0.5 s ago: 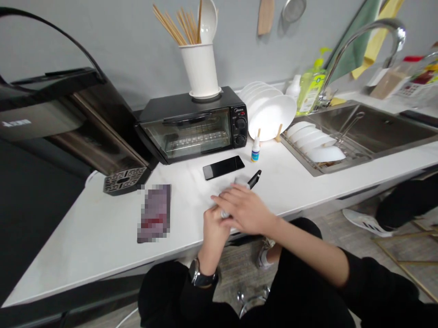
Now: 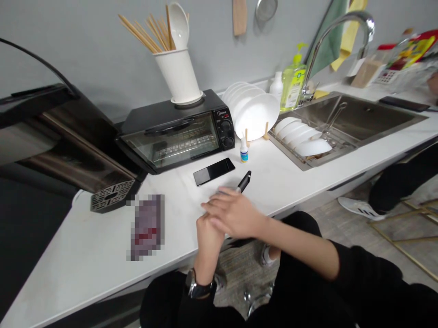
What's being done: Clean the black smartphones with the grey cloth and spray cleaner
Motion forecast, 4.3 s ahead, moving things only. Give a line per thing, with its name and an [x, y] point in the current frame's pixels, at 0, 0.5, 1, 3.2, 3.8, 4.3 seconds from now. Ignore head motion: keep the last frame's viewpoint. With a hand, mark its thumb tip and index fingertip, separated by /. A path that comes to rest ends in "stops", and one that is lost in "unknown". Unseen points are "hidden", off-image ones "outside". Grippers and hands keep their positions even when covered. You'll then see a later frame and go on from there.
dark grey smartphone case with oval camera cutout: [242, 185] [231, 193] [218, 203] hidden hidden hidden
grey cleaning cloth: [227, 193] [218, 187] [234, 191] [221, 198] [216, 204] [212, 202]
right hand: [215, 202]/[211, 192] [215, 199]/[212, 194] [236, 188]/[229, 185] [217, 179]/[213, 176] [223, 174]/[215, 175] [216, 182]/[223, 186]

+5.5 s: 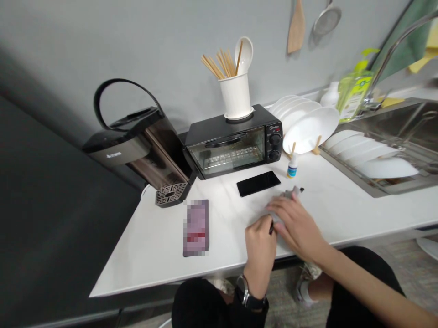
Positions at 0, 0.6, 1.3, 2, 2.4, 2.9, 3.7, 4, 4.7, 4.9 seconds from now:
dark grey smartphone case with oval camera cutout: [282, 211] [292, 195] [293, 209] [288, 226] [289, 214] [289, 214] [292, 218] [288, 217] stops
grey cleaning cloth: [282, 204] [273, 219] [279, 213] [300, 205] [280, 228] [291, 202] [277, 230] [268, 229] [275, 234] [277, 223]
left hand: [269, 224]/[279, 223] [270, 224]/[275, 222] [270, 226]/[278, 221] [275, 238]/[284, 218] [279, 242]/[273, 217] [279, 242]/[264, 208] [276, 245]/[262, 208] [275, 244]/[260, 206] [272, 240]/[254, 201] [275, 239]/[255, 201]
right hand: [267, 232]/[259, 211] [272, 244]/[266, 208] [278, 249]/[270, 207] [281, 242]/[282, 202] [281, 249]/[275, 207] [282, 251]/[276, 210] [282, 270]/[276, 219] [283, 277]/[274, 219] [280, 260]/[271, 214] [278, 251]/[273, 208]

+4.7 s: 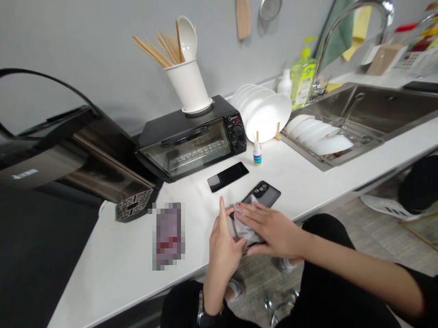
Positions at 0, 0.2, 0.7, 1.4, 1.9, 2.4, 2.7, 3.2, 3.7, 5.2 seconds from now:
dark grey smartphone case with oval camera cutout: [257, 204] [256, 202] [256, 203] [258, 203] [250, 211] [252, 212] [257, 202] stops
grey cleaning cloth: [245, 224] [246, 213] [239, 224] [248, 218] [256, 193] [257, 200] [244, 220] [237, 226] [240, 223] [250, 212]
left hand: [244, 230]/[222, 196] [247, 228]/[223, 196] [247, 228]/[224, 197] [249, 230]/[224, 198] [249, 233]/[223, 199] [248, 232]/[224, 198] [250, 233]/[227, 199] [248, 234]/[228, 200] [247, 228]/[228, 197] [251, 228]/[230, 196]
right hand: [250, 248]/[241, 205] [248, 240]/[242, 199] [249, 237]/[242, 197] [251, 240]/[251, 195] [251, 237]/[249, 197] [254, 245]/[253, 197] [256, 249]/[255, 199] [254, 255]/[243, 208] [252, 250]/[246, 203] [254, 237]/[248, 194]

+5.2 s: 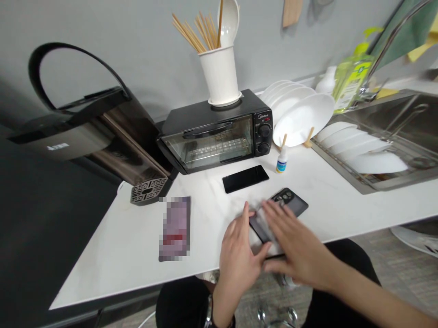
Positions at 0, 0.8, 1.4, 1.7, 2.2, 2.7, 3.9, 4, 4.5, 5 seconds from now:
dark grey smartphone case with oval camera cutout: [279, 212] [271, 216] [281, 211] [280, 208] [275, 215] [279, 216] [275, 218] [278, 216] [265, 210] [266, 214]
grey cleaning cloth: [268, 224] [286, 198] [263, 219] [258, 220] [272, 213] [267, 214] [289, 198] [297, 192] [289, 200] [275, 195]
left hand: [265, 241]/[247, 202] [264, 241]/[246, 202] [261, 240]/[245, 202] [260, 240]/[245, 202] [260, 241]/[245, 203] [266, 247]/[247, 206] [261, 241]/[251, 207] [262, 241]/[259, 216] [255, 225]/[241, 200] [259, 236]/[244, 201]
right hand: [268, 253]/[268, 204] [279, 254]/[273, 210] [275, 275]/[262, 219] [272, 268]/[262, 214] [278, 272]/[269, 217] [276, 263]/[266, 221] [295, 252]/[281, 213] [311, 221]/[296, 201] [291, 210]/[280, 205] [264, 234]/[257, 210]

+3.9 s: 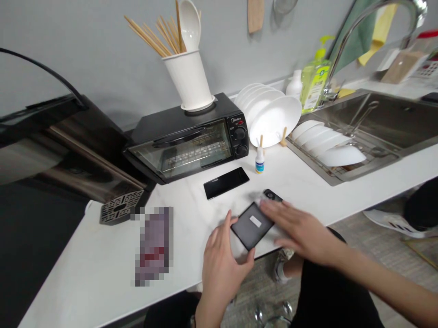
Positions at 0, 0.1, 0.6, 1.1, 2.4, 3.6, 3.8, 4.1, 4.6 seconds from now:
dark grey smartphone case with oval camera cutout: [256, 221] [259, 220] [248, 215] [246, 219] [257, 216] [259, 214] [260, 214] [253, 217] [257, 211]
grey cleaning cloth: [268, 200] [275, 193] [269, 202] [255, 198] [264, 207] [242, 222] [245, 232] [264, 194] [242, 230]
left hand: [244, 247]/[232, 213] [245, 247]/[240, 222] [237, 231]/[222, 207] [243, 241]/[225, 208] [245, 238]/[231, 205] [244, 241]/[228, 207] stops
right hand: [276, 254]/[260, 216] [289, 221]/[274, 203] [271, 212]/[260, 208] [246, 240]/[239, 216] [255, 253]/[249, 220] [253, 249]/[245, 221] [253, 246]/[247, 218] [247, 247]/[245, 218] [253, 240]/[251, 209]

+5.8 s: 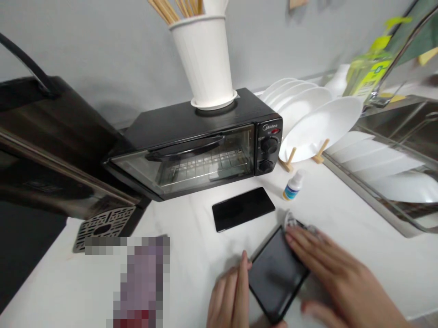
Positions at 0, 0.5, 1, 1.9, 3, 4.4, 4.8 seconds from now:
dark grey smartphone case with oval camera cutout: [281, 268] [309, 292] [303, 266] [294, 268] [284, 282] [282, 266] [302, 268]
grey cleaning cloth: [296, 225] [364, 246] [297, 247] [268, 274] [293, 272] [316, 273] [324, 284]
left hand: [272, 305]/[242, 256] [266, 302]/[266, 278] [266, 307]/[249, 256] [272, 309]/[249, 249] [274, 314]/[252, 259] [245, 283]/[247, 291] [241, 228]/[235, 203]
right hand: [293, 279]/[281, 242] [385, 273]/[370, 263] outside/[272, 288] [282, 320]/[266, 270] outside/[267, 280] [350, 299]/[321, 289] [341, 297]/[311, 275]

